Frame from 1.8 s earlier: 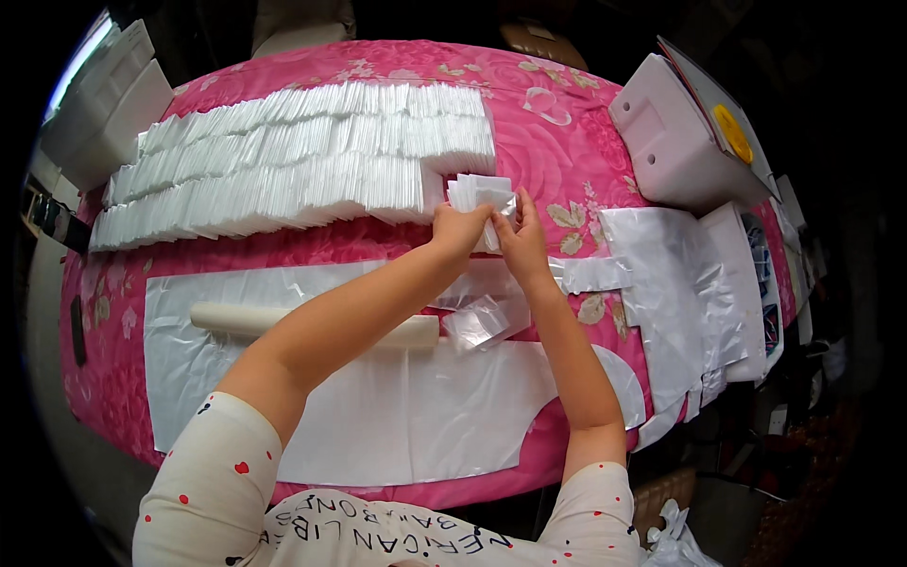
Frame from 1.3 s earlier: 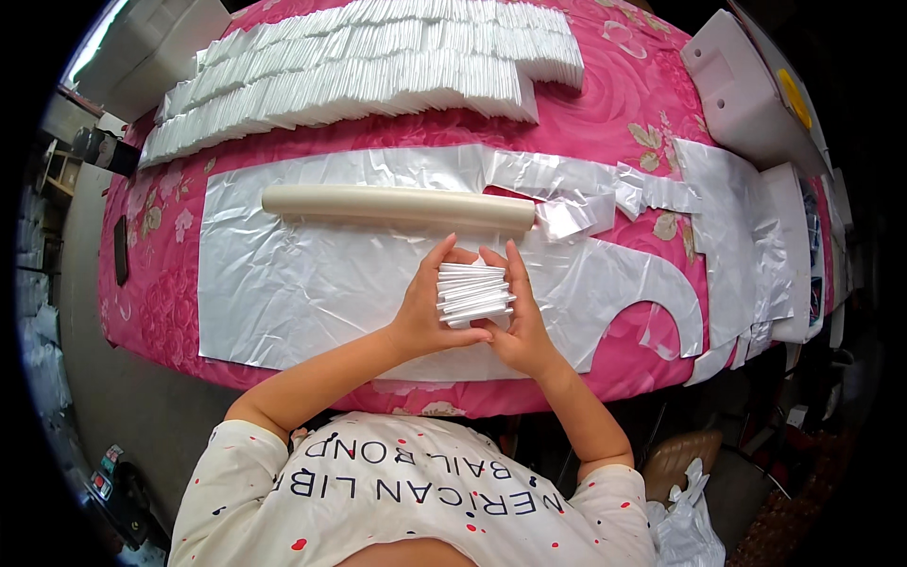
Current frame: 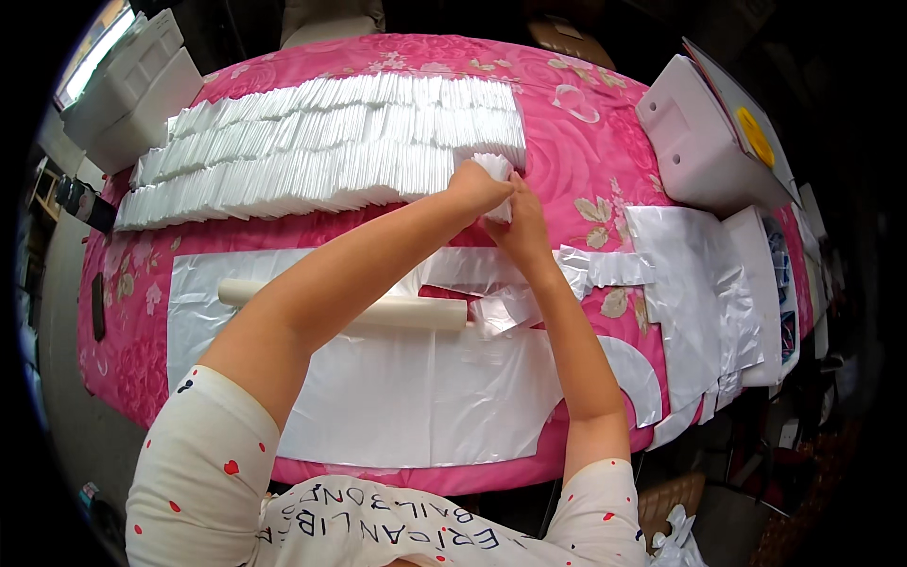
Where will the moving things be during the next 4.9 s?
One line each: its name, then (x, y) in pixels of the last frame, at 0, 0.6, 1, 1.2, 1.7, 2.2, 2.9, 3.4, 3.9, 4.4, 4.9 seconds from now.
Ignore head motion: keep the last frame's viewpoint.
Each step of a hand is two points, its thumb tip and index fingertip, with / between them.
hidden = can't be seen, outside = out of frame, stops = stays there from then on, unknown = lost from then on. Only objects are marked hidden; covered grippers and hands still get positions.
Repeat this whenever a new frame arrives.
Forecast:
cream plastic pipe: (344, 305) (344, 305) (344, 305) (344, 305) (343, 305) (335, 363) (402, 402) (405, 398) (401, 399) (413, 399) (404, 407)
thin white plastic apron: (397, 369) (397, 369) (397, 369) (397, 369) (397, 369) (397, 369) (380, 321) (384, 329) (341, 391) (304, 359) (318, 344)
left hand: (516, 187)/(486, 182) (455, 214)/(462, 157) (478, 235)/(492, 176) (477, 238)/(488, 176) (346, 382)/(344, 331) (364, 435)/(344, 374) (420, 465)/(430, 419) (420, 465)/(435, 424) (336, 402)/(341, 398) (210, 350)/(207, 326) (393, 407)/(392, 361)
right hand: (482, 222)/(511, 172) (469, 216)/(511, 170) (476, 223)/(518, 172) (481, 223)/(521, 173) (423, 333)/(422, 289) (442, 425)/(447, 387) (637, 370)/(645, 359) (647, 380)/(653, 379) (358, 489)/(354, 471) (397, 494)/(426, 483) (401, 450)/(424, 453)

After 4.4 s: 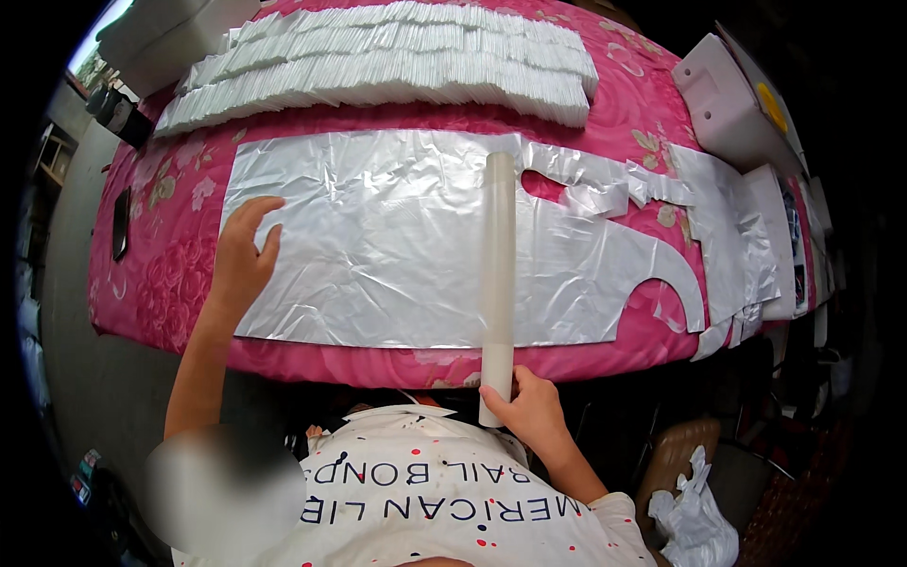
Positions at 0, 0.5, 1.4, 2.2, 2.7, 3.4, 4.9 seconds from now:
cream plastic pipe: (499, 283) (497, 287) (500, 285) (500, 285) (500, 285) (353, 262) (352, 288)
thin white plastic apron: (390, 241) (392, 238) (406, 240) (366, 230) (366, 230) (356, 245) (367, 267)
left hand: (277, 235)/(278, 206) (476, 296)/(477, 247) unknown
right hand: (482, 390)/(505, 381) (495, 332)/(507, 344) (709, 168)/(700, 154) (251, 334)/(242, 282) (516, 318)/(520, 282) (304, 432)/(284, 398) (348, 212)/(365, 202)

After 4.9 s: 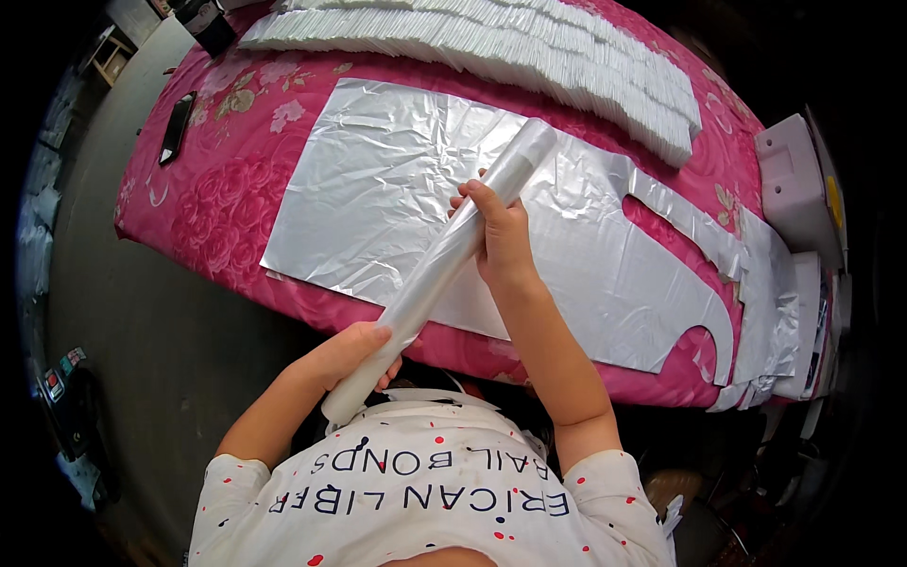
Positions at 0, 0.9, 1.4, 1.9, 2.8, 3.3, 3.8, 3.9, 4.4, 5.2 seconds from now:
cream plastic pipe: (446, 258) (439, 319) (444, 364) (498, 259) (638, 227) (529, 233) (544, 167) stops
thin white plastic apron: (461, 241) (494, 277) (550, 247) (532, 232) (521, 248) (514, 266) (504, 281) (498, 304) (495, 300) (517, 242)
left hand: (395, 330)/(413, 340) (355, 399)/(377, 401) (343, 384)/(357, 357) (477, 360)/(507, 309) (482, 392)/(516, 328) (480, 366)/(513, 339) (457, 374)/(487, 360) (459, 374)/(492, 358) (460, 355)/(493, 326) (503, 305)/(512, 243)
right hand: (471, 181)/(480, 175) (587, 193)/(583, 200) (642, 178)/(636, 182) (577, 162)/(575, 166) (637, 276)/(653, 243) (568, 259)/(563, 221) (543, 296)/(518, 267) (527, 326)/(504, 296) (519, 327)/(509, 305) (531, 257)/(526, 275)

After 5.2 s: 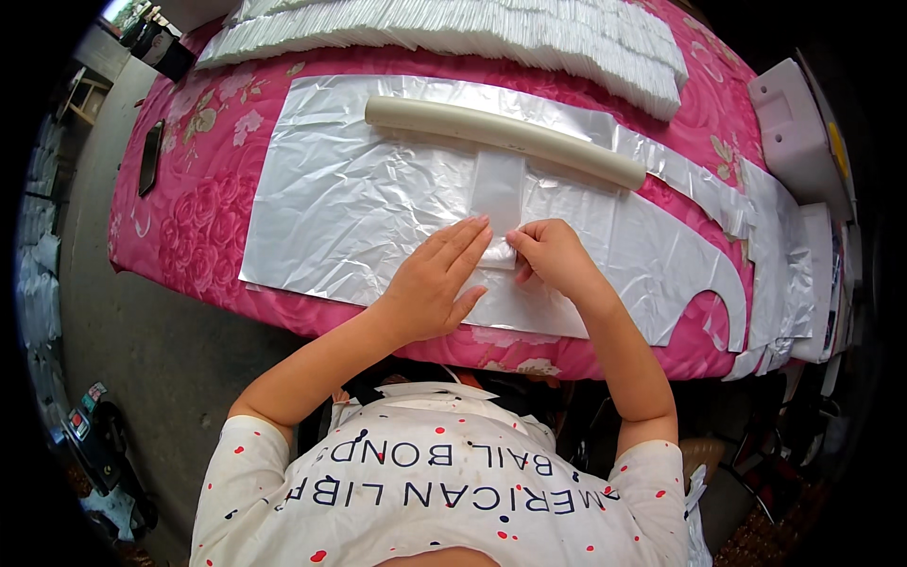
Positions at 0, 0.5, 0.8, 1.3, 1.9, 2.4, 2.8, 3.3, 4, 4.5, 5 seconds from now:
cream plastic pipe: (510, 135) (510, 135) (510, 135) (510, 135) (510, 135) (510, 135) (510, 135) (510, 135) (510, 135) (524, 178) (563, 237)
thin white plastic apron: (496, 220) (495, 210) (499, 214) (488, 271) (484, 227) (497, 239) (489, 220) (402, 360) (676, 122) (688, 123) (688, 123)
thin white plastic apron: (425, 206) (425, 206) (425, 206) (425, 206) (425, 206) (425, 206) (425, 206) (425, 206) (425, 206) (425, 206) (591, 231)
left hand: (482, 290)/(484, 223) (483, 289)/(489, 230) (469, 259)/(488, 225) (458, 294)/(478, 257) (467, 240)/(450, 174) (518, 284)/(493, 194) (426, 326)/(438, 308) (394, 369)/(396, 364) (444, 339)/(453, 316) (499, 280)/(514, 216) (569, 331)/(587, 271)
right hand: (511, 234)/(510, 253) (512, 249)/(516, 205) (523, 238)/(503, 211) (510, 275)/(502, 265) (505, 234)/(509, 246) (513, 258)/(528, 250) (448, 235)/(454, 191) (401, 352)/(393, 329) (685, 132)/(694, 134) (580, 261)/(587, 218) (715, 293)/(724, 278)

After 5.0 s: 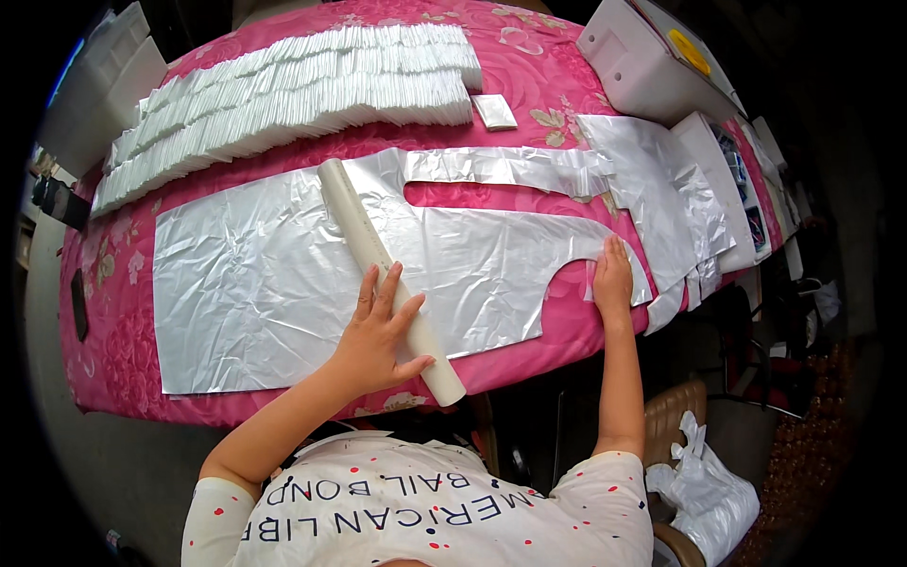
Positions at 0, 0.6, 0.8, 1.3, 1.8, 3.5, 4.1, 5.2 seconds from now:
cream plastic pipe: (384, 278) (398, 283) (398, 283) (404, 290) (400, 300) (383, 308) (383, 308) (269, 313)
thin white plastic apron: (404, 262) (370, 268) (342, 284) (290, 279) (293, 279) (250, 297) (224, 311) (259, 286)
left hand: (425, 359)/(418, 299) (421, 324)/(426, 303) (289, 312)/(295, 311) (309, 313)/(314, 273) (386, 312)/(378, 261) (270, 331)/(251, 296) (272, 328)/(239, 294) (198, 357)/(183, 329)
right hand: (595, 255)/(601, 236) (422, 360)/(422, 343) (398, 398)/(400, 372) (411, 408)/(441, 395) (403, 342)/(433, 356) (233, 231)/(237, 267) (524, 109)/(470, 95) (265, 457)/(231, 418)

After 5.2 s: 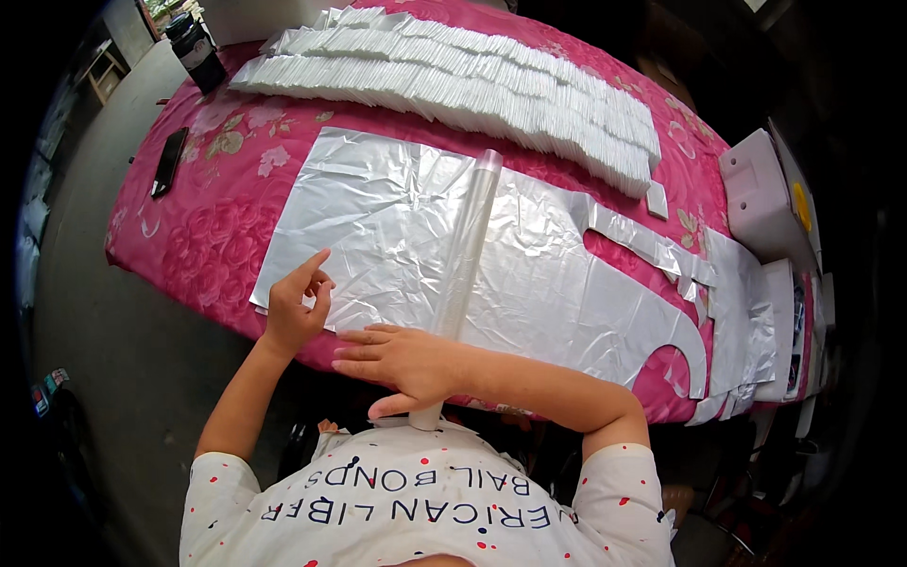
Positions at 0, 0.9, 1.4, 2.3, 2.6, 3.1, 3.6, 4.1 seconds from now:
cream plastic pipe: (458, 283) (303, 248) (407, 238) (405, 355) (365, 396) (442, 333) (464, 319) (498, 300)
thin white plastic apron: (456, 255) (307, 233) (416, 215) (431, 331) (537, 287) (502, 292) (503, 279) (496, 271)
left hand: (323, 283)/(326, 249) (311, 355)/(279, 309) (361, 313)/(375, 303) (357, 410)/(382, 413) (312, 446)/(329, 434) (402, 336)/(421, 307) (449, 414)/(476, 360) (468, 427)/(485, 371)
right hand: (371, 414)/(338, 361) (296, 214)/(326, 161) (381, 215)/(398, 200) (504, 257)/(505, 264) (612, 228)/(612, 236) (562, 217)/(564, 227) (553, 208)/(553, 206) (526, 328)/(527, 294)

